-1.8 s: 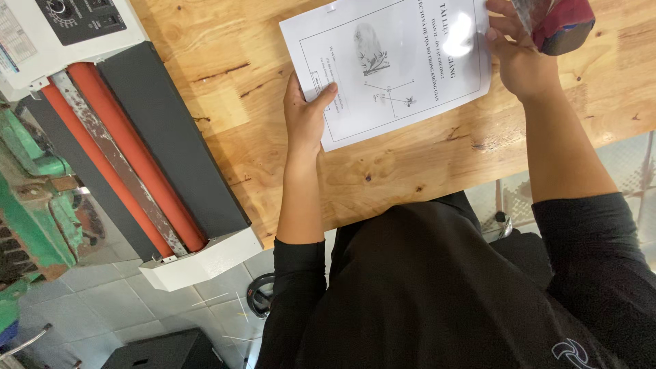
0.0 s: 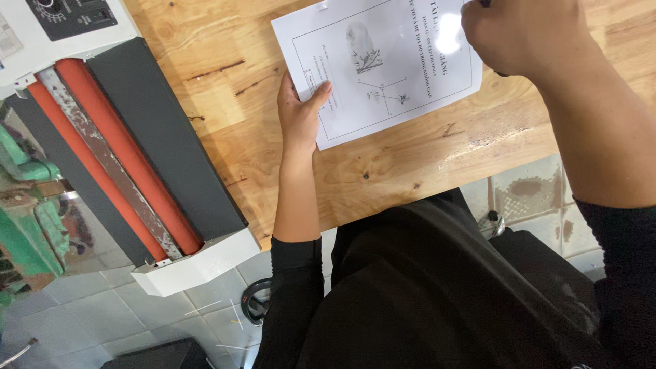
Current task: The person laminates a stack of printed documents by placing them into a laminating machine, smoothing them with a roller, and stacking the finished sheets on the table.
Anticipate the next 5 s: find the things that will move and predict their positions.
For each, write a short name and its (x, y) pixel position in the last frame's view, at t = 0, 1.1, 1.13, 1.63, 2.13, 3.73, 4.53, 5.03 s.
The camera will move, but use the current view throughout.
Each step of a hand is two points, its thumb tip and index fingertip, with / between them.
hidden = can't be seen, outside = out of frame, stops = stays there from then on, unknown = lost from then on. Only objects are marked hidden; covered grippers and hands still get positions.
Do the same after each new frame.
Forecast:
printed booklet with glossy clear cover: (379, 62) (389, 67) (389, 65) (376, 52) (468, 108) hidden hidden hidden
stack of printed pages with illustrated title page: hidden hidden hidden hidden hidden outside outside (598, 71)
left hand: (328, 82)/(312, 62) (334, 95)/(311, 71) (335, 95)/(311, 68) (327, 90)/(303, 64) (403, 144)/(373, 113) outside outside (543, 63)/(519, 38)
right hand: (480, 6)/(487, 20) (482, 35)/outside (492, 38)/outside (437, 13)/outside (550, 90)/(552, 63) outside outside (643, 120)/(634, 113)

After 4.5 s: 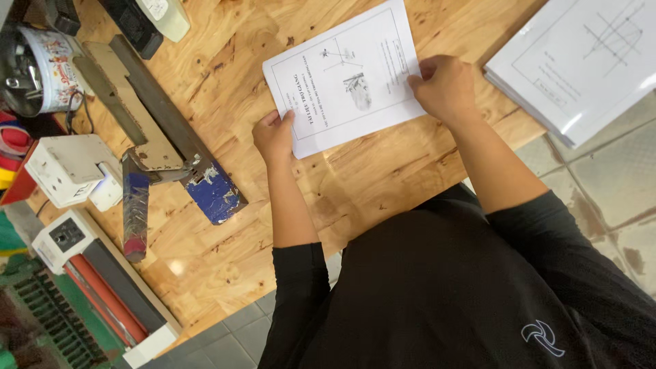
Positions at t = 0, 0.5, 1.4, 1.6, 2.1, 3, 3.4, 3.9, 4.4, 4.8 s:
stack of printed pages with illustrated title page: (344, 80) (364, 203) (337, 243) (323, 216) (320, 230) (327, 216) (336, 194) (298, 212) (304, 205) (273, 226)
left hand: (292, 112)/(286, 110) (310, 212)/(297, 197) (275, 249)/(268, 232) (266, 246)/(259, 236) (278, 252)/(262, 240) (287, 236)/(268, 223) (284, 224)/(265, 214) (336, 241)/(279, 223) (335, 234)/(259, 227) (338, 234)/(261, 227)
right hand: (411, 77)/(421, 70) (431, 231)/(442, 220) (376, 239)/(376, 229) (363, 218)/(363, 207) (351, 221)/(346, 206) (354, 213)/(359, 195) (363, 193)/(366, 184) (303, 272)/(309, 232) (282, 281)/(262, 226) (271, 283)/(241, 232)

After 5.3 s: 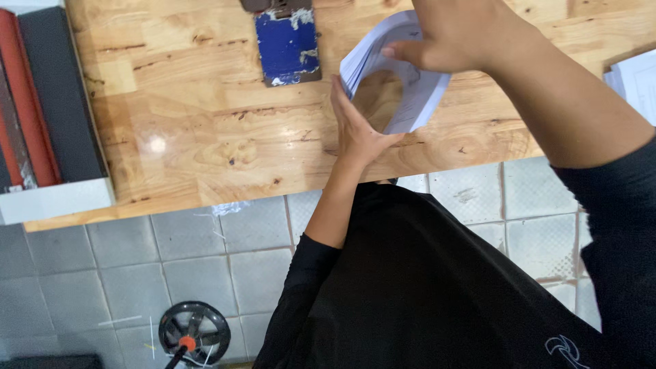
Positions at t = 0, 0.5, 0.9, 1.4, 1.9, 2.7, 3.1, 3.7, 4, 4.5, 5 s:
stack of printed pages with illustrated title page: (400, 62) (398, 42) (448, 35) (439, 48) (469, 58) (455, 54) (438, 62) (440, 65) (454, 67) (402, 83) (403, 104)
left hand: (408, 129)/(333, 79) (355, 91)/(294, 32) (416, 52)/(402, 25) (418, 60)/(406, 26) (423, 53)/(399, 22) (451, 134)/(396, 60) (441, 118)/(365, 65) (437, 123)/(367, 72) (430, 140)/(341, 55) (319, 103)/(315, 91) (336, 125)/(322, 104)
right hand: (401, 55)/(420, 17) (458, 73)/(462, 54) (481, 76)/(487, 58) (479, 72)/(489, 51) (490, 65)/(501, 48) (412, 143)/(456, 87) (514, 113)/outside (447, 41)/outside (496, 24)/(495, 8) (457, 92)/(459, 83) (441, 111)/(448, 90)

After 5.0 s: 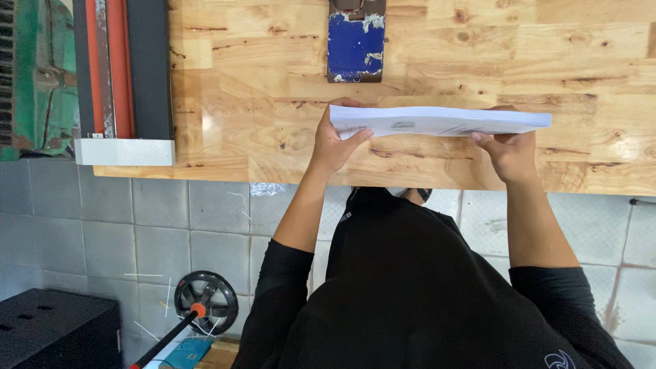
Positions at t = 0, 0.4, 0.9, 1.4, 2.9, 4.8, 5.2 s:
stack of printed pages with illustrated title page: (436, 120) (441, 127) (440, 130) (431, 128) (557, 97) (555, 104) (574, 87)
left hand: (368, 130)/(359, 109) (374, 137)/(366, 122) (371, 138)/(368, 127) (372, 134)/(361, 113) outside outside (648, 22)/(631, 14)
right hand: (473, 132)/(484, 113) (470, 140)/(477, 125) (466, 140)/(473, 133) (461, 138)/(473, 114) (605, 108)/(604, 108) (600, 111)/(601, 116) (609, 106)/(610, 106)

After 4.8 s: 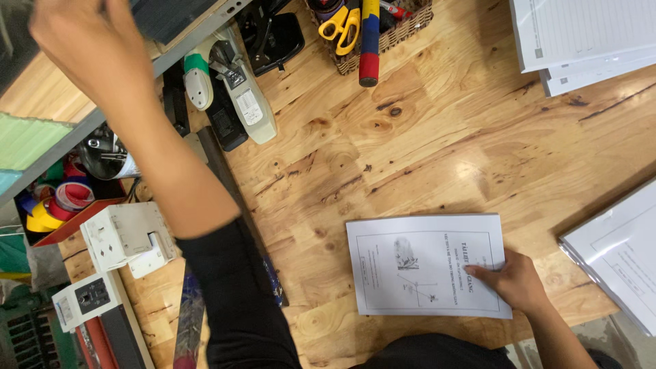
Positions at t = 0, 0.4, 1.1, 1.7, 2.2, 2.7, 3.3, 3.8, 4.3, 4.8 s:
stack of printed pages with illustrated title page: (428, 266) (428, 260) (420, 262) (438, 267) (530, 262) (568, 281) (411, 255) (403, 265) (405, 322) (366, 278)
clear plastic cover sheet: hidden (431, 287) (433, 274) (434, 271) (531, 267) (566, 295) (411, 255) (404, 267) (406, 328) (367, 283)
clear plastic cover sheet: hidden (422, 289) (421, 283) (299, 300) (292, 292) (348, 361) (334, 249) hidden hidden hidden
left hand: outside (415, 256)/(404, 244) (462, 245)/(454, 250) (279, 303)/(278, 285) (256, 301)/(255, 295) (311, 359)/(277, 343) (319, 243)/(334, 240) (352, 271)/(338, 260) (302, 355)/(283, 353) (326, 315)/(302, 301)
right hand: (467, 268)/(479, 260) (465, 272)/(475, 260) (459, 272)/(469, 241) (488, 278)/(497, 252) (592, 304)/(595, 288) (587, 286)/(587, 270) (459, 264)/(455, 244) (452, 265)/(450, 247) (444, 279)/(448, 267) (422, 276)/(422, 255)

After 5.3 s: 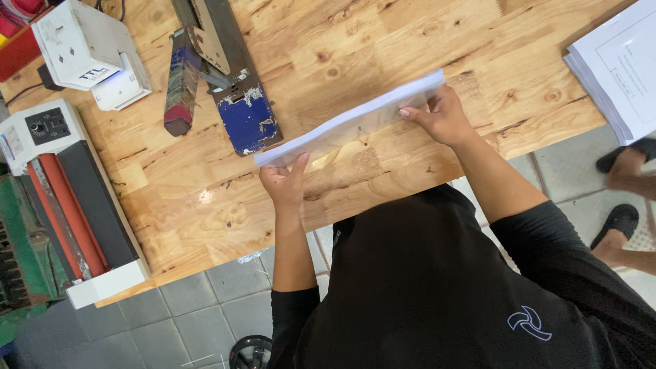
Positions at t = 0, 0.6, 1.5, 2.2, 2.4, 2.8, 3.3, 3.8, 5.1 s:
stack of printed pages with illustrated title page: (351, 121) (354, 124) (350, 92) (372, 94) (383, 85) (359, 87) (343, 122) (279, 183) (278, 182)
clear plastic cover sheet: (353, 129) (356, 132) (351, 94) (374, 100) (384, 91) (362, 95) (344, 127) hidden hidden
left hand: (308, 154)/(289, 140) (311, 155)/(293, 143) (312, 127)/(299, 114) (328, 129)/(260, 103) (351, 113)/(307, 42) (326, 107)/(315, 96) (282, 163)/(274, 158) (247, 209)/(234, 200) (251, 209)/(227, 205)
right hand: (402, 111)/(401, 97) (397, 120)/(407, 85) (381, 102)/(381, 87) (391, 109)/(393, 99) (389, 114)/(389, 101) (391, 101)/(398, 73) (385, 126)/(385, 109) (312, 167)/(307, 157) (320, 159)/(325, 130)

